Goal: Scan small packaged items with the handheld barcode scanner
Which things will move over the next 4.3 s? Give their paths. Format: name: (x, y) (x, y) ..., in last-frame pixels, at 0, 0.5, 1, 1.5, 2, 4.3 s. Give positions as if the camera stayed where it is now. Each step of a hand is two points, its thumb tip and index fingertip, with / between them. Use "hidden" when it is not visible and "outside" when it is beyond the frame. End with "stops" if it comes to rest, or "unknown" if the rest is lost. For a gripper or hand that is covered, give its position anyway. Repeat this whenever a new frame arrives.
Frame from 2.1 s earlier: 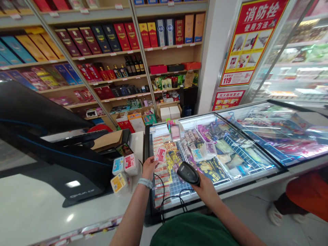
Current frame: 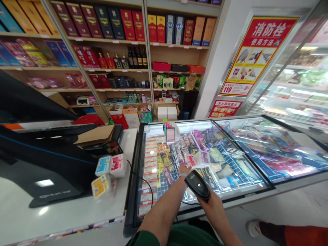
black handheld barcode scanner: (197, 184) (194, 185) (190, 184) (184, 183) (182, 184) (183, 178)
small clear box with pink label: (117, 163) (117, 163) (117, 163) (117, 163) (116, 162) (141, 181)
right hand: (199, 194)/(198, 186) (197, 195)/(196, 186) (191, 194)/(191, 185) (186, 193)/(186, 185) (186, 194)/(184, 185) (188, 187)/(185, 180)

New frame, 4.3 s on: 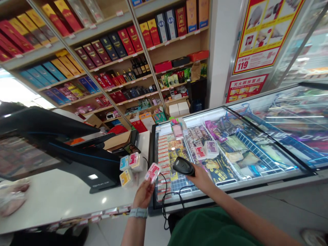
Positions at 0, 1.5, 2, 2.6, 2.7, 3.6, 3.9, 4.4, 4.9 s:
small clear box with pink label: (153, 172) (158, 151) stops
left hand: (152, 178)/(151, 178) (157, 158)/(155, 156) (155, 159)/(152, 157) (155, 159)/(153, 156) (155, 158)/(153, 156) (156, 159)/(154, 156) (156, 159)/(153, 156) (156, 158)/(152, 154) (156, 158)/(151, 153)
right hand: (188, 175)/(187, 169) (189, 170)/(188, 162) (187, 172)/(185, 163) stops

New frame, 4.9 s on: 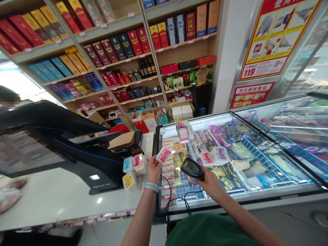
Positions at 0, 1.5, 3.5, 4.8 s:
black handheld barcode scanner: (193, 169) (193, 167) (206, 169) (205, 170)
small clear box with pink label: (164, 154) (166, 154) hidden (206, 157)
right hand: (197, 178)/(194, 169) (196, 177)/(194, 166) (209, 178)/(207, 170) (207, 179)/(207, 173)

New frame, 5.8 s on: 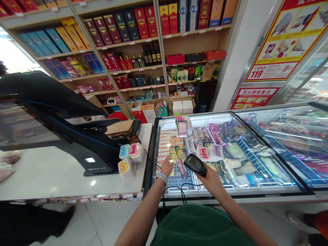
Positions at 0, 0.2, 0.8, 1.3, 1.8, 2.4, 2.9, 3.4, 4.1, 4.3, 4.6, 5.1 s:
black handheld barcode scanner: (195, 165) (192, 164) (187, 164) stops
small clear box with pink label: (134, 149) (134, 149) (134, 149) (135, 149) (135, 152) (136, 152) (141, 152) (151, 158) (152, 158) (154, 160) (155, 160) (155, 158)
right hand: (197, 172)/(197, 166) (194, 171)/(194, 165) (190, 171)/(189, 166) stops

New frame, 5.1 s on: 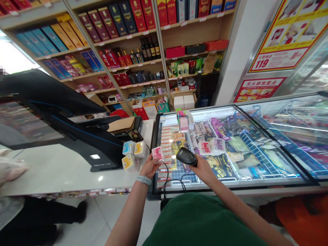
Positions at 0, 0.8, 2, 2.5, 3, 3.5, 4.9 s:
small clear box with pink label: (157, 153) (156, 147) (154, 145) (156, 145) stops
left hand: (160, 158)/(157, 154) (156, 154)/(153, 147) stops

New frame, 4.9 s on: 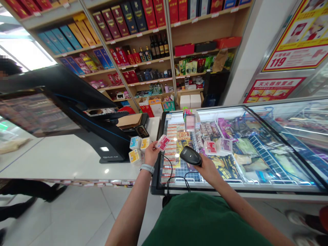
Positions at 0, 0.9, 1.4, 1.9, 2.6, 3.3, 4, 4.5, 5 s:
black handheld barcode scanner: (191, 156) (190, 156) (192, 157) (196, 157) (208, 160) (211, 160) (204, 154) (199, 154) (197, 155)
small clear box with pink label: (163, 143) (163, 143) (165, 144) (180, 148) (204, 145) (211, 146) stops
left hand: (161, 148)/(159, 142) (161, 149)/(159, 142) (166, 150)/(162, 145) (180, 153)/(177, 152) (203, 151)/(199, 149) unknown
right hand: (195, 164)/(193, 157) (194, 164)/(193, 158) (196, 164)/(194, 157) (200, 165)/(199, 158) (210, 169)/(210, 162) (213, 167)/(213, 161) (205, 159)/(207, 155) (199, 160)/(201, 156) (197, 161)/(200, 157)

